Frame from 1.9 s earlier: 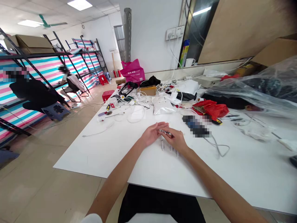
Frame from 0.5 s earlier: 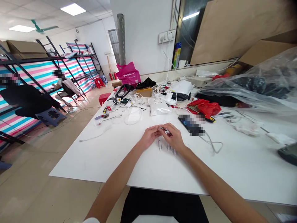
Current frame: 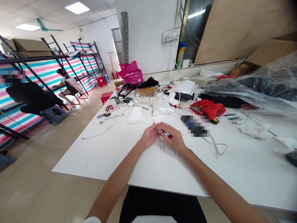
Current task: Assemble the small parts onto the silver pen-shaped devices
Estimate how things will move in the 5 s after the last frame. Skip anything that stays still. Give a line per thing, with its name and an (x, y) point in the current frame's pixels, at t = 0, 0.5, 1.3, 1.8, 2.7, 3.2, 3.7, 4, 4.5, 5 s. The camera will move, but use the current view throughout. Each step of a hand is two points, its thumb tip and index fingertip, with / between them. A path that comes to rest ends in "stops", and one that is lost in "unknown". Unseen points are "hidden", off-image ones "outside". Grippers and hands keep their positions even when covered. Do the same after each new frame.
left hand: (156, 122)/(164, 123) (155, 122)/(163, 123) (155, 122)/(163, 123) (161, 127)/(165, 125) (159, 124)/(159, 124) (154, 121)/(154, 121) (156, 122)/(157, 122) (157, 123)/(158, 123) (160, 125)/(160, 125) (149, 121)/(150, 118)

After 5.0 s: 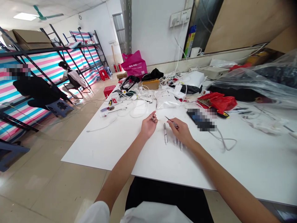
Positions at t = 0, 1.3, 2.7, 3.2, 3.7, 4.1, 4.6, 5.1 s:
left hand: (153, 114)/(154, 112) (159, 115)/(160, 113) (153, 112)/(155, 111) (150, 112)/(153, 111) (151, 112)/(154, 111) (152, 113)/(154, 111) (154, 113)/(157, 112) (158, 114)/(161, 115)

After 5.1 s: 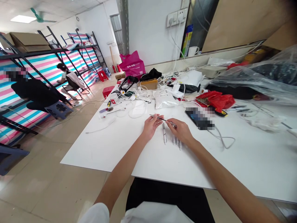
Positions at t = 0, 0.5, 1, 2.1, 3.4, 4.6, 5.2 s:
silver-white pen barrel: (173, 125) (172, 125) (173, 125) (174, 122) (173, 124) (171, 119) (179, 114)
gray pen tip section: (154, 116) (157, 118) (151, 116) (149, 116) (159, 119) (160, 121) (160, 121)
thin black pen refill: (163, 120) (165, 122) (162, 119) (154, 118) hidden hidden (160, 131)
left hand: (157, 114)/(159, 115) (162, 118)/(165, 118) (154, 113)/(156, 114) (153, 114)/(153, 115) (163, 121)/(164, 120) (164, 122)/(166, 121) (164, 123)/(166, 121)
right hand: (168, 122)/(166, 123) (167, 123)/(166, 124) (167, 123)/(167, 123) (169, 121)/(170, 121) (171, 123)/(165, 119) (168, 121)/(170, 120) (177, 114)/(177, 114)

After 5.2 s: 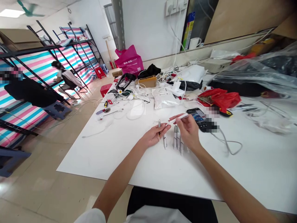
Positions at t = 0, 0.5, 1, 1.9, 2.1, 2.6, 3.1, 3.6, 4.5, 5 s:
silver-white pen barrel: (180, 118) (178, 118) (177, 134) (181, 117) (176, 121) (173, 124) (179, 118) (168, 126) (167, 131) (167, 132)
gray pen tip section: (159, 125) (157, 125) (150, 120) (151, 120) (154, 121) (157, 123) (153, 121) (154, 120) (158, 121) (158, 121)
thin black pen refill: (159, 135) (158, 134) (152, 127) hidden hidden hidden (153, 129) (154, 127) hidden hidden
left hand: (164, 126)/(165, 124) (162, 124)/(164, 123) (153, 120)/(154, 119) (155, 119)/(157, 121) (160, 121)/(161, 123) (163, 124)/(165, 126) (155, 119)/(160, 121) (160, 120)/(165, 120) (161, 121)/(167, 123) (161, 121)/(167, 122)
right hand: (178, 119)/(178, 118) (179, 117)/(178, 118) (168, 140)/(172, 136) (173, 118)/(173, 118) (169, 122)/(170, 123) (167, 124)/(166, 125) (174, 117)/(173, 121) (167, 126)/(166, 126) (167, 131)/(160, 128) (167, 132)/(160, 128)

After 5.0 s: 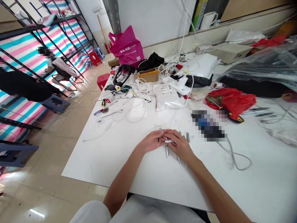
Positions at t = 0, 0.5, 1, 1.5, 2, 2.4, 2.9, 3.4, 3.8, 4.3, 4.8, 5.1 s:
silver-white pen barrel: (169, 141) (170, 141) (171, 140) (172, 138) (172, 141) (174, 140) (176, 140) (181, 129) (175, 132) (171, 139) stops
gray pen tip section: (160, 129) (160, 129) (157, 128) (157, 127) (159, 130) (159, 131) (158, 130) (150, 125) (154, 128) (157, 128) stops
left hand: (164, 131)/(171, 131) (164, 130)/(172, 130) (160, 128)/(169, 127) (161, 128)/(170, 126) (165, 132)/(171, 129) (166, 134)/(168, 131) (165, 133)/(166, 128) (156, 126)/(156, 123) (161, 128)/(162, 129) (160, 127)/(164, 133) stops
right hand: (169, 140)/(163, 136) (170, 139)/(164, 135) (170, 139)/(166, 135) (173, 138)/(167, 133) (171, 139)/(165, 133) (173, 138)/(166, 133) (172, 136)/(168, 133) (178, 132)/(180, 130) (172, 135)/(172, 132) (169, 139)/(166, 135) (167, 141)/(164, 135) (167, 140)/(164, 135)

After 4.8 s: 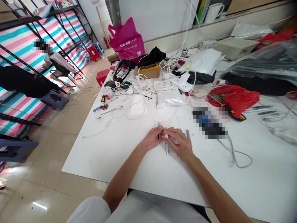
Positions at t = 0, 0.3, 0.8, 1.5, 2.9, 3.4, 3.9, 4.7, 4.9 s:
silver-white pen barrel: (169, 138) (169, 137) (171, 137) (170, 137) (166, 130) (169, 136) (168, 137) (179, 127) (178, 128)
right hand: (168, 138)/(164, 132) (167, 138)/(164, 132) (168, 137)/(166, 132) (166, 137)/(163, 134) (170, 135)/(166, 129) (167, 137)/(162, 132) (166, 138)/(161, 134) (175, 128)/(174, 128) (174, 129)/(172, 129)

